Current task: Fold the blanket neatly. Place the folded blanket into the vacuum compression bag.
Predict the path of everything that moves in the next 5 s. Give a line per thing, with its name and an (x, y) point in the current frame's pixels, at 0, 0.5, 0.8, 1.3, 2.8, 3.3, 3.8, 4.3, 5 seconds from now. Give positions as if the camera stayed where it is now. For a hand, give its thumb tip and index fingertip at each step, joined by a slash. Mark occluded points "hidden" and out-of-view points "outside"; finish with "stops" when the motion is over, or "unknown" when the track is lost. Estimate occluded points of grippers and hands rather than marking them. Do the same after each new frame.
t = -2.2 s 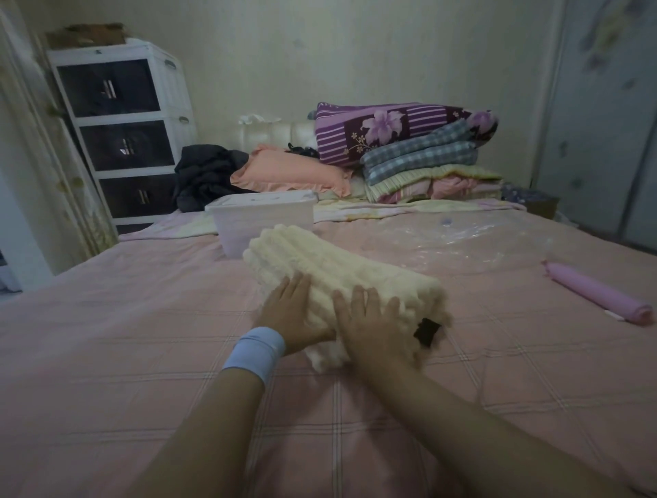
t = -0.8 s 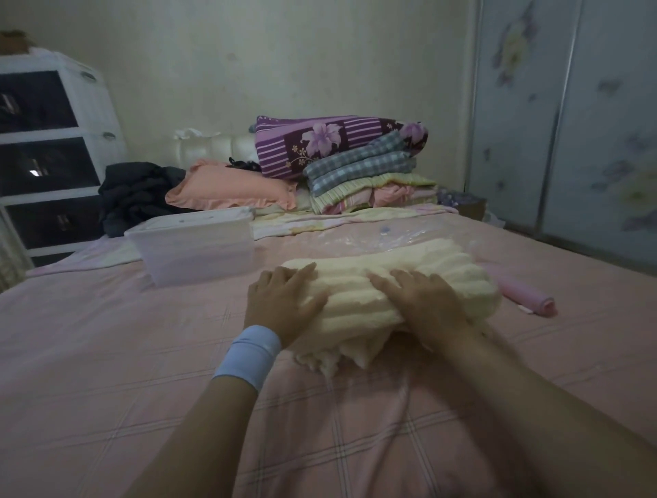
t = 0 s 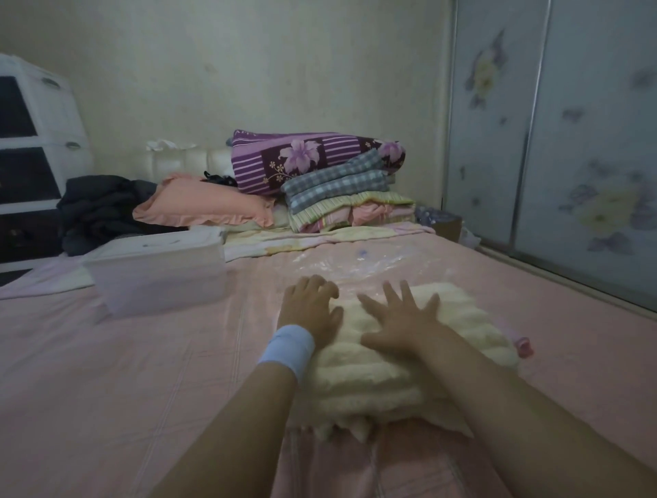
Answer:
cream ribbed fluffy blanket: (395, 361) (365, 362) stops
clear vacuum bag with blue valve: (364, 267) (364, 267) (364, 267) (361, 273) (174, 354) (126, 407) (156, 438) (59, 434) outside
left hand: (341, 306)/(336, 293) (336, 322)/(324, 311) (311, 275)/(307, 279) (316, 320)/(316, 298) (83, 405)/(150, 377) (128, 447)/(118, 461) (215, 454)/(185, 407) (17, 485)/(39, 438) (15, 428)/(24, 414)
right hand: (361, 337)/(360, 292) (361, 335)/(364, 329) (350, 276)/(352, 278) (349, 307)/(347, 304) (180, 391)/(187, 387) (204, 411)/(179, 360) (260, 291)/(255, 279) (213, 293)/(214, 300) outside/(109, 426)

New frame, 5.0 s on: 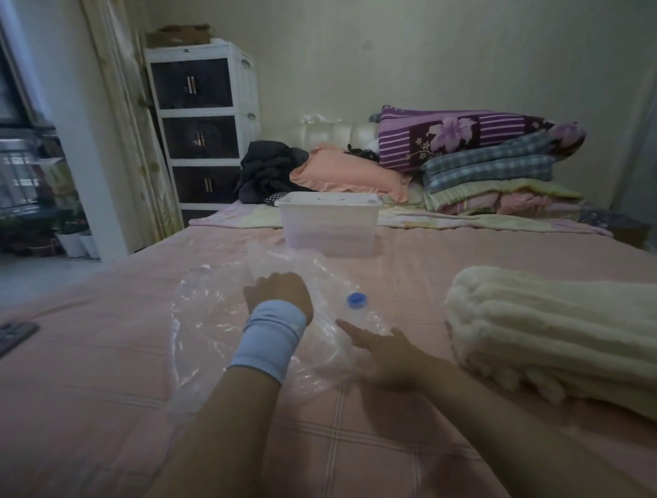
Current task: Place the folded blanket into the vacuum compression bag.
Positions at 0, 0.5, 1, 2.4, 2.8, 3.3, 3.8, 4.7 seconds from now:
clear vacuum bag with blue valve: (267, 323) (267, 324) (241, 325) (310, 329) (318, 355) (273, 406) (301, 340) (262, 353)
left hand: (294, 297)/(293, 291) (304, 317)/(315, 310) (328, 332)/(326, 266) (352, 277)/(356, 281) (325, 329)/(324, 277) (340, 322)/(322, 311) (317, 255)/(304, 222) (293, 294)/(295, 264)
right hand: (345, 373)/(339, 317) (349, 368)/(403, 312) (348, 311)/(344, 271) (396, 304)/(361, 280) (422, 275)/(407, 250) (370, 290)/(364, 268) (387, 263)/(388, 240) (289, 402)/(316, 352)

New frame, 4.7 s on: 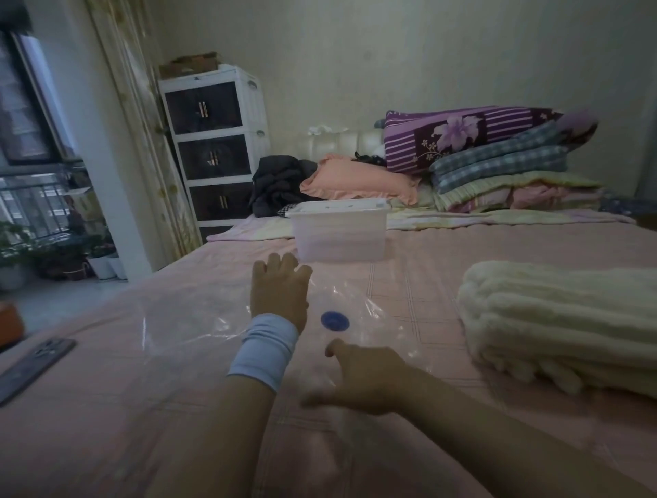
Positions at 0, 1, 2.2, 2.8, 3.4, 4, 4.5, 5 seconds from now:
cream ribbed fluffy blanket: (565, 323) (565, 323) (565, 323) (565, 323) (565, 323) (565, 323) (632, 330) (621, 322)
clear vacuum bag with blue valve: (277, 354) (287, 293) (283, 302) (279, 309) (280, 321) (282, 323) (286, 318) (286, 318)
left hand: (304, 298)/(304, 269) (290, 335)/(309, 310) (285, 325)/(284, 309) (312, 346)/(306, 340) (333, 382)/(310, 344) (370, 365)/(359, 343) (474, 293)/(472, 274) (481, 313)/(471, 287)
right hand: (304, 399)/(329, 352) (373, 334)/(365, 309) (329, 369)/(328, 321) (394, 371)/(361, 333) (362, 372)/(372, 365) (402, 331)/(390, 317) (489, 352)/(512, 277) (509, 345)/(496, 292)

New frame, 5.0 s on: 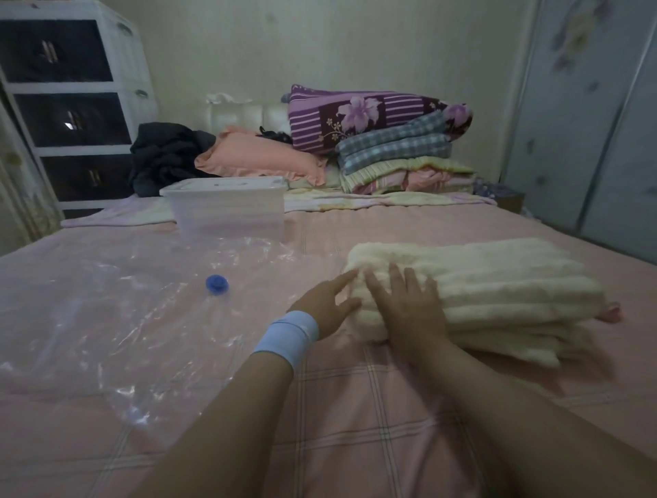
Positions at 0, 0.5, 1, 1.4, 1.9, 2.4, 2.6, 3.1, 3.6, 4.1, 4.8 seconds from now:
cream ribbed fluffy blanket: (474, 296) (435, 282) (415, 265) (399, 292) (377, 291) (380, 290) (381, 291) (302, 287) (298, 293) (295, 304) (233, 292)
clear vacuum bag with blue valve: (144, 323) (148, 326) (131, 324) (127, 320) (88, 323) (125, 330) (130, 328) (110, 318) (75, 333) (49, 333) (22, 356)
left hand: (360, 296)/(353, 269) (300, 341)/(290, 332) (270, 319)/(286, 307) (265, 271)/(278, 238) (251, 257)/(272, 220) (290, 265)/(297, 245) (296, 256)/(306, 242) (289, 266)/(300, 251) (271, 295)/(281, 294) (225, 348)/(240, 331) (260, 360)/(266, 359)
right hand: (388, 324)/(377, 273) (329, 285)/(358, 226) (331, 259)/(375, 204) (310, 335)/(323, 268) (299, 315)/(291, 262) (344, 345)/(331, 267) (368, 305)/(342, 267) (294, 313)/(292, 279) (312, 325)/(295, 269) (272, 348)/(264, 275) (248, 279)/(242, 259)

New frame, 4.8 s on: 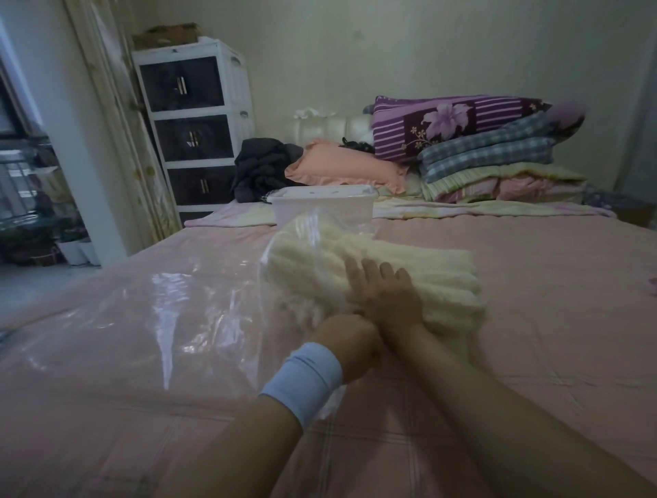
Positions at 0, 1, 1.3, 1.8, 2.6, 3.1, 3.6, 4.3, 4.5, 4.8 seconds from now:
cream ribbed fluffy blanket: (375, 287) (338, 291) (331, 305) (329, 304) (334, 317) (364, 319) (423, 321) (475, 323) (498, 319) (489, 315)
clear vacuum bag with blue valve: (195, 323) (202, 327) (198, 329) (216, 323) (225, 309) (288, 291) (357, 275) (423, 264) (466, 267) (462, 265)
left hand: (374, 354)/(377, 354) (357, 250)/(358, 237) (340, 258)/(338, 243) (358, 283)/(351, 261) (339, 284)/(339, 276) (386, 306)/(365, 268) (434, 299)/(412, 276) (487, 312)/(446, 268) (511, 303)/(470, 251) (440, 275)/(423, 262)
right hand: (361, 279)/(355, 261) (344, 313)/(341, 286) (365, 286)/(350, 280) (376, 288)/(398, 264) (366, 280)/(355, 244) (428, 277)/(415, 277) (503, 284)/(502, 272) (564, 294)/(559, 309) (590, 303)/(563, 274) (490, 332)/(471, 276)

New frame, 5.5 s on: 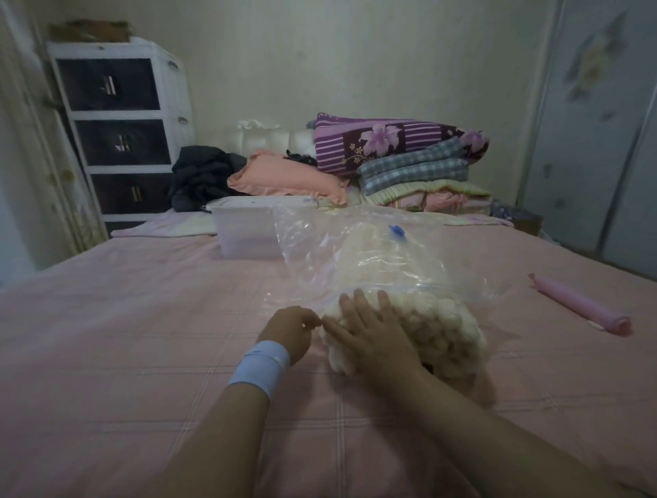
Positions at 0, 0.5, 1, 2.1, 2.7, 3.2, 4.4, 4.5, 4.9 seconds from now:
cream ribbed fluffy blanket: (400, 303) (411, 278) (410, 283) (409, 272) (411, 275) (413, 269) (397, 271) (397, 270) (398, 256)
clear vacuum bag with blue valve: (375, 267) (386, 251) (381, 260) (387, 258) (384, 261) (393, 263) (376, 269) (375, 266) (381, 252)
left hand: (303, 325)/(320, 322) (308, 315)/(318, 301) (332, 325)/(334, 324) (405, 287)/(403, 270) (449, 333)/(465, 304) (464, 320)/(480, 313) (351, 342)/(350, 306) (345, 345)/(350, 312) (356, 300)/(362, 288)
right hand: (345, 368)/(332, 313) (373, 310)/(361, 281) (369, 298)/(355, 281) (440, 298)/(429, 287) (483, 280)/(477, 281) (501, 311)/(491, 273) (407, 335)/(378, 298) (408, 336)/(379, 297) (387, 316)/(384, 280)

